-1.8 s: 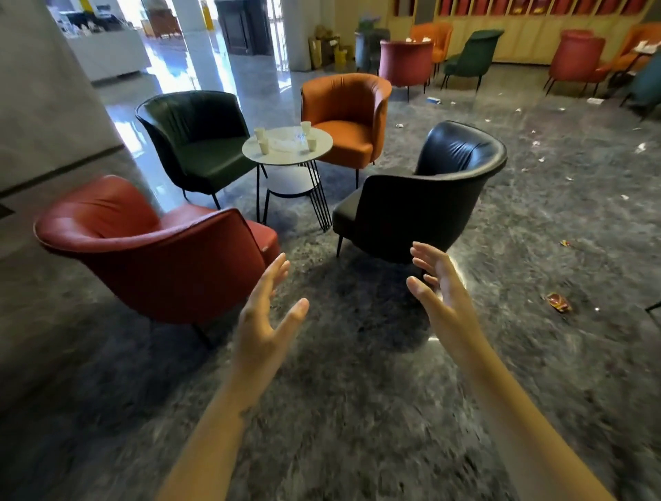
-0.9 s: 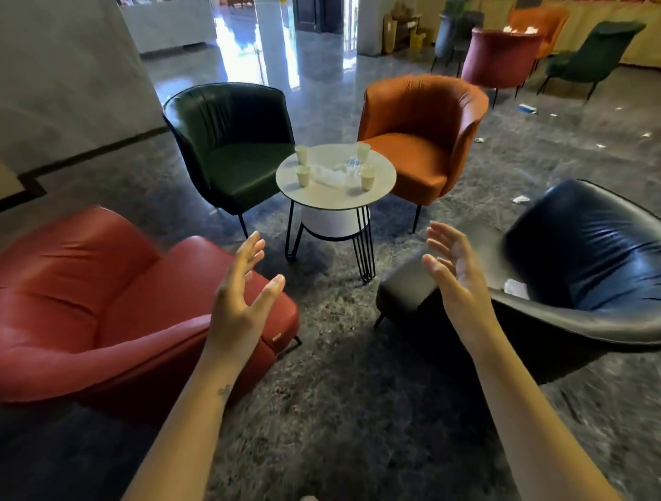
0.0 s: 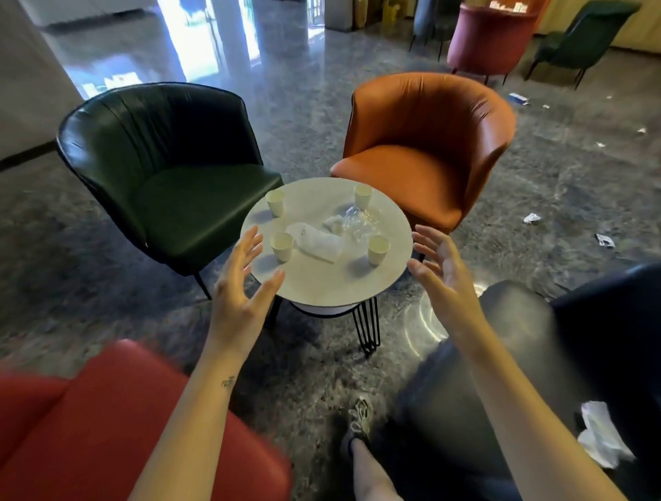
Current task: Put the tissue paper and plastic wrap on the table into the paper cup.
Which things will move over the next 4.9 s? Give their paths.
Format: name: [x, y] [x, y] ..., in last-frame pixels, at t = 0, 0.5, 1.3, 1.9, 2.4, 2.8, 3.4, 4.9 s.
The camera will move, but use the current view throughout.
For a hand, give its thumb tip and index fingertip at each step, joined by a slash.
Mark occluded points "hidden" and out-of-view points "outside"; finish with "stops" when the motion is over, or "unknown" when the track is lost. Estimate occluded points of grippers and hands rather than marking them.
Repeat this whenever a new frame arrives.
white tissue sheet: [315, 241] [315, 241] [315, 241] [310, 228] [315, 224] [317, 236] [323, 240] [282, 246]
clear plastic wrap: [358, 223] [358, 223] [358, 223] [353, 225] [348, 234] [339, 245] [327, 237] [276, 241]
left hand: [281, 268]/[258, 223] [310, 181]/[295, 164] [326, 220]/[314, 210] [319, 228]/[311, 214] [327, 220]/[329, 215] [327, 237]/[327, 230] [321, 242]/[322, 230] [279, 238]/[266, 225]
right hand: [409, 260]/[412, 224] [359, 175]/[362, 160] [334, 214]/[343, 205] [319, 219]/[324, 218] [325, 238]/[322, 229] [332, 246]/[340, 230] [327, 239]/[325, 227] [287, 241]/[280, 233]

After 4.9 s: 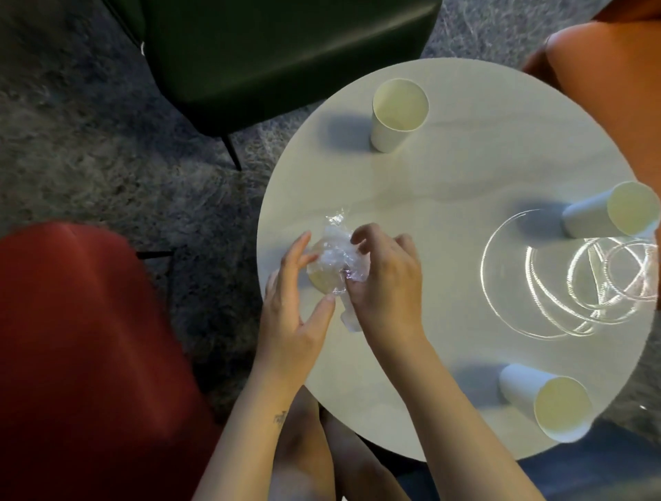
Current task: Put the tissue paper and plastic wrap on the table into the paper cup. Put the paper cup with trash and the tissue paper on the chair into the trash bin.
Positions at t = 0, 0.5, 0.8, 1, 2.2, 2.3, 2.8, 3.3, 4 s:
white paper cup: [328, 271] [338, 252] [338, 252] [339, 250] [381, 239] [386, 240] [550, 317] [533, 379] [549, 235]
white paper cup: [548, 401] [548, 401] [548, 401] [548, 401] [548, 401] [548, 401] [550, 395] [532, 402] [585, 252]
white tissue sheet: [344, 260] [337, 277] [333, 262] [340, 261] [388, 241] [392, 242] [578, 328] [553, 394] [570, 245]
left hand: [335, 289]/[322, 233] [321, 278]/[332, 250] [315, 287]/[329, 249] [323, 269]/[339, 250] [409, 265]/[395, 185] [411, 259]/[396, 191] [597, 369]/[607, 272] [559, 421]/[582, 352] [594, 269]/[590, 189]
right hand: [355, 274]/[351, 247] [349, 297]/[344, 270] [333, 262]/[336, 273] [338, 254]/[343, 261] [526, 345]/[609, 323] [530, 370]/[627, 355] [514, 377]/[625, 382] [508, 377]/[600, 383] [571, 221]/[656, 223]

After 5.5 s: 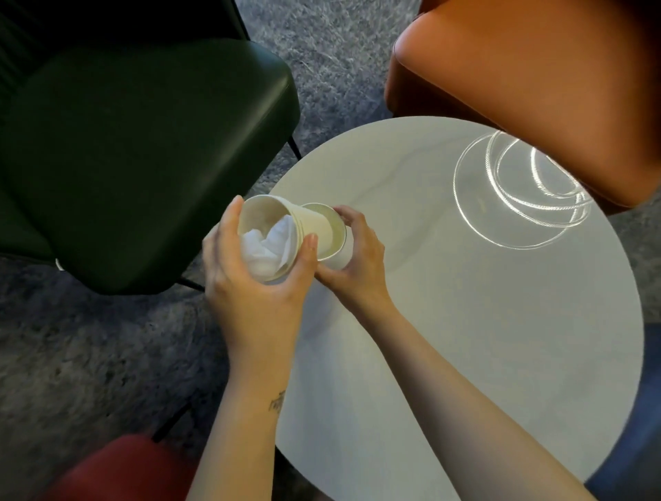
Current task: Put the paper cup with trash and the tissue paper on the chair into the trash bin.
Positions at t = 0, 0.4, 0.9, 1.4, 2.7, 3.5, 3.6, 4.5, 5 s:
white paper cup: [272, 237] [408, 255] [609, 349] outside outside outside outside outside outside
white paper cup: [329, 236] [432, 281] hidden hidden hidden hidden hidden hidden hidden
white tissue sheet: [268, 248] [405, 264] [606, 358] outside outside hidden hidden hidden hidden
left hand: [317, 235]/[239, 196] [446, 275]/[392, 209] [622, 403]/[597, 300] outside outside outside outside outside outside
right hand: [301, 256]/[330, 210] [388, 276]/[428, 232] [552, 353]/[632, 338] outside outside outside outside outside outside

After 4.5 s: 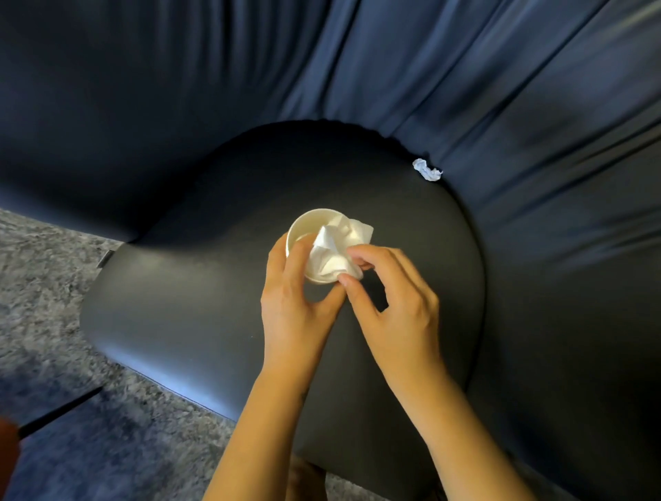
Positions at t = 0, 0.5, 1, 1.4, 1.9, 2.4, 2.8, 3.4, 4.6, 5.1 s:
white paper cup: [318, 246] [345, 246] [334, 249] [349, 219] [346, 231] [305, 220] [235, 389] hidden hidden hidden
large white tissue: [337, 249] [346, 244] [336, 243] [358, 204] [354, 217] [281, 219] hidden hidden hidden hidden
small crumpled tissue scrap: [427, 169] [427, 169] [427, 169] [427, 169] [408, 166] [313, 211] hidden hidden hidden hidden
left hand: [352, 272]/[325, 237] [357, 268]/[325, 219] [363, 272]/[328, 228] [371, 243]/[338, 200] [366, 254]/[337, 213] [335, 242]/[289, 198] [326, 409]/[151, 394] unknown
right hand: [348, 270]/[354, 252] [329, 274]/[317, 260] [352, 243]/[333, 241] [406, 191]/[415, 170] [408, 185]/[407, 177] [315, 237]/[305, 232] [227, 499]/[252, 438] unknown

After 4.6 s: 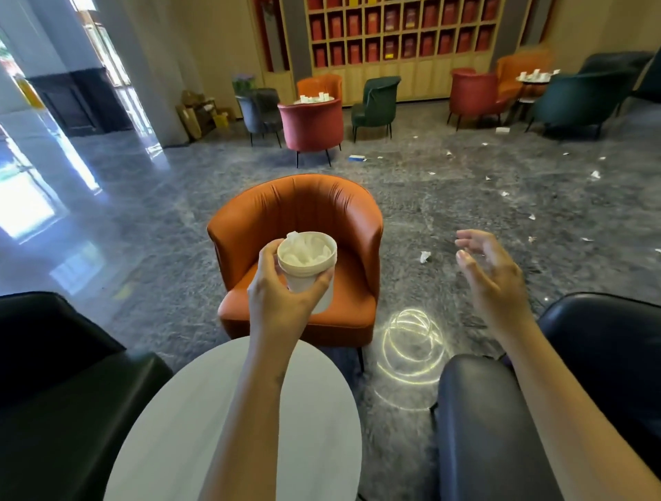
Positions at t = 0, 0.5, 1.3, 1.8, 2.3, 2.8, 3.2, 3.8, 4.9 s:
white paper cup: [308, 267] [440, 247] hidden hidden hidden hidden hidden hidden hidden
large white tissue: [307, 251] [442, 232] hidden hidden hidden hidden hidden hidden hidden
left hand: [332, 272]/[292, 238] [469, 260]/[433, 217] unknown
right hand: [460, 251]/[452, 233] outside unknown

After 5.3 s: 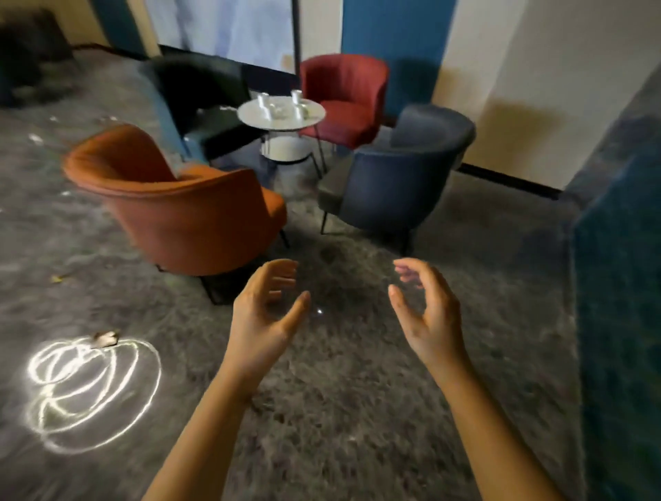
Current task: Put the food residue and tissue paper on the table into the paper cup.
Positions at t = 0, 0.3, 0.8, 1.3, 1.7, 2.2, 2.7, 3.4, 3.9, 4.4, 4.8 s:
left hand: [310, 291]/[303, 267] [159, 227]/[150, 208] [115, 138]/[101, 127] outside outside outside outside outside outside outside outside
right hand: [392, 284]/[393, 265] [254, 207]/[257, 195] [187, 117]/[185, 115] [19, 92]/[15, 93] outside outside outside outside outside outside outside

